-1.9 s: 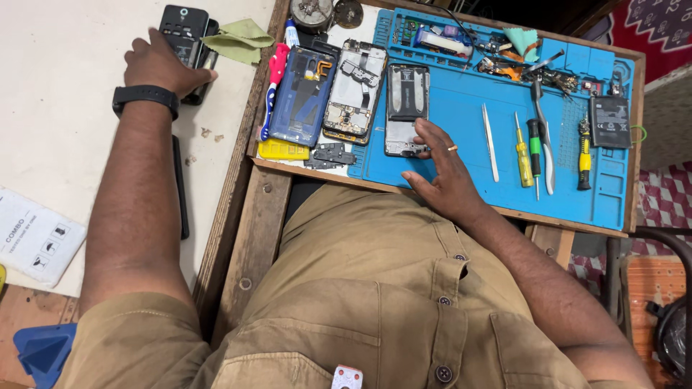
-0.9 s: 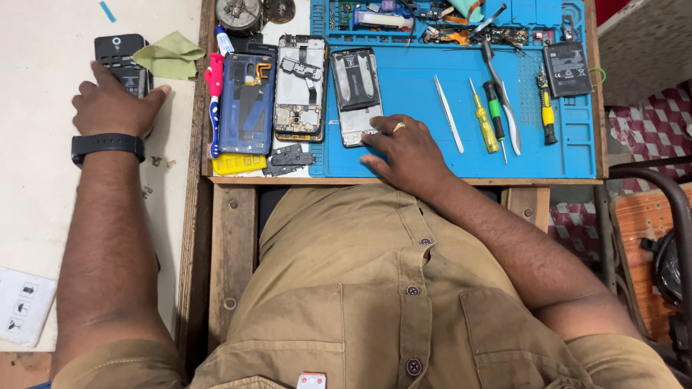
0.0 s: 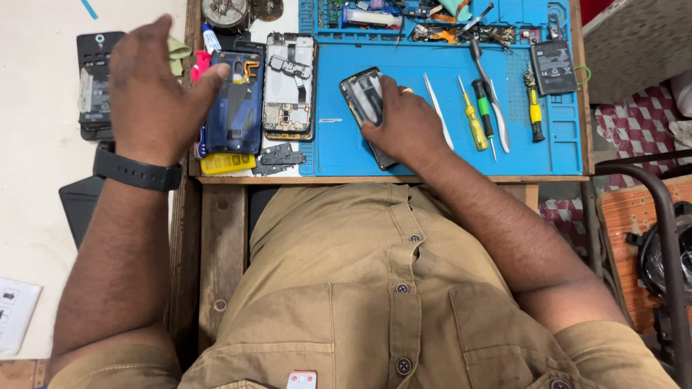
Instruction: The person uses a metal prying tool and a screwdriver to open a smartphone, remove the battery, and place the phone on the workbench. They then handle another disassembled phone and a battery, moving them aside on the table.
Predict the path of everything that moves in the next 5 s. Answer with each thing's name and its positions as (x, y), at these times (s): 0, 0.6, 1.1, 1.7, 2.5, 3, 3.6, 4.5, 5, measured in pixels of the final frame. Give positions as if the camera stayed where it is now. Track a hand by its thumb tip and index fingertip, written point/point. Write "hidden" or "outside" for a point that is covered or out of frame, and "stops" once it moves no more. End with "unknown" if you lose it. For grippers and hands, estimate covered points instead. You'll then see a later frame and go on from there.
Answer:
phone display frame: (371, 113) (386, 113) (384, 114) (372, 108) (384, 112) (381, 113) (411, 97) (358, 115) (151, 68)
black battery with adhesive strips: (368, 99) (429, 80) (416, 92) (378, 113) (385, 117) (382, 119) (376, 121) (365, 124) (156, 67)
left hand: (221, 74)/(164, 23) (366, 132)/(359, 125) (379, 125)/(374, 123) (358, 111)/(373, 120) (368, 127)/(377, 123) (365, 124)/(371, 128) (343, 116)/(368, 118) (366, 137)/(369, 131) (127, 70)/(120, 46)
right hand: (370, 123)/(388, 79) (440, 82)/(434, 88) (434, 91)/(426, 99) (377, 134)/(390, 102) (402, 119)/(396, 107) (393, 130)/(395, 101) (447, 109)/(390, 97) (371, 158)/(385, 96) (370, 169)/(357, 134)

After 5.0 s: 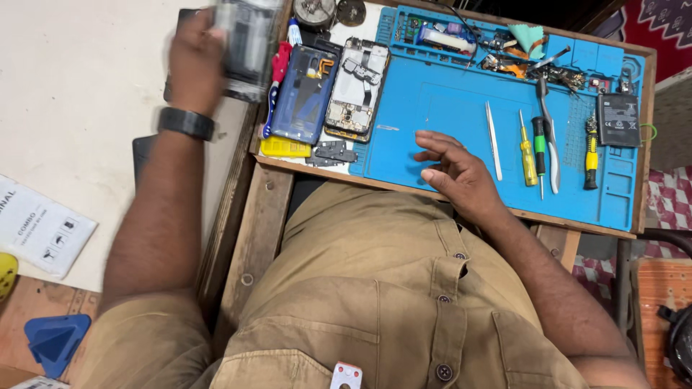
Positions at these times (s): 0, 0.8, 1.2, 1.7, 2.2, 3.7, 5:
phone display frame: (244, 45) (193, 34) (196, 34) (197, 33) (187, 21) (211, 36) (211, 36)
black battery with adhesive strips: (247, 45) (194, 38) (197, 38) (198, 37) (188, 26) (209, 36) (209, 36)
gray and white brush: (548, 133) (548, 133) (548, 133) (548, 133) (548, 133) (548, 133) (606, 129)
yellow and black screwdriver: (591, 156) (591, 156) (591, 156) (591, 156) (591, 156) (591, 156) (607, 127)
left hand: (220, 44)/(219, 22) (222, 56)/(163, 39) (226, 70)/(158, 29) (227, 73)/(159, 26) (219, 63)/(150, 13) (359, 108)/(361, 83) (379, 143)/(382, 128)
right hand: (424, 175)/(419, 140) (420, 172)/(414, 150) (419, 172)/(413, 152) (420, 176)/(413, 161) (427, 170)/(420, 155) (492, 157)/(502, 127) (572, 156)/(591, 143)

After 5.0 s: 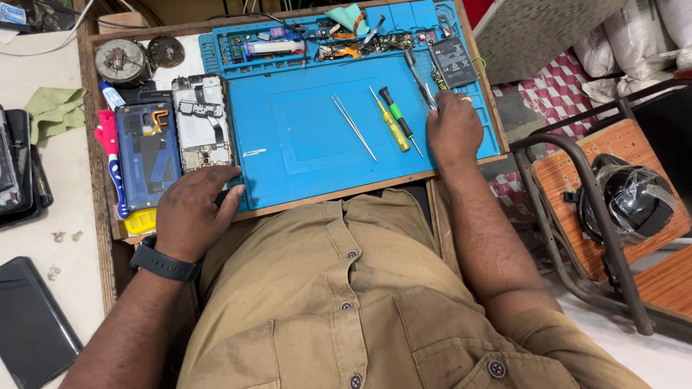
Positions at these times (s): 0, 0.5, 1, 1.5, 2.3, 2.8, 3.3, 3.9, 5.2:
metal tweezers: (355, 128) (355, 128) (355, 128) (355, 128) (376, 120) stops
yellow screwdriver: (393, 125) (393, 125) (391, 110) (418, 88) (431, 106) stops
green and black screwdriver: (398, 117) (398, 117) (395, 103) (425, 81) (436, 99) stops
gray and white brush: (426, 92) (436, 91) (441, 95) stops
yellow and black screwdriver: (440, 81) (441, 84) (452, 101) stops
small SIM ejector pin: (254, 152) (254, 152) (254, 152) (254, 152) hidden hidden hidden (288, 165) (475, 102)
left hand: (241, 188)/(238, 172) (243, 189)/(238, 172) (243, 190)/(240, 173) (244, 190)/(240, 174) (257, 155)/(266, 138) (257, 152)/(267, 126) (143, 112)/(139, 87) (280, 164)/(271, 117) (272, 194)/(275, 175)
right hand: (431, 114)/(440, 96) (435, 109)/(444, 104) (393, 120)/(401, 103) (406, 106)/(419, 94) (386, 137)/(382, 119) (390, 138)/(385, 124) (387, 139)/(383, 125) (324, 171)/(325, 157) (476, 109)/(483, 101)

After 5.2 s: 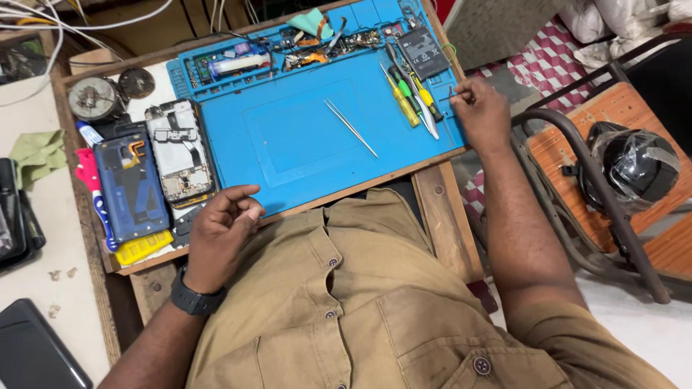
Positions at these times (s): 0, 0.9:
right hand: (454, 101)/(459, 91) (471, 97)/(476, 88)

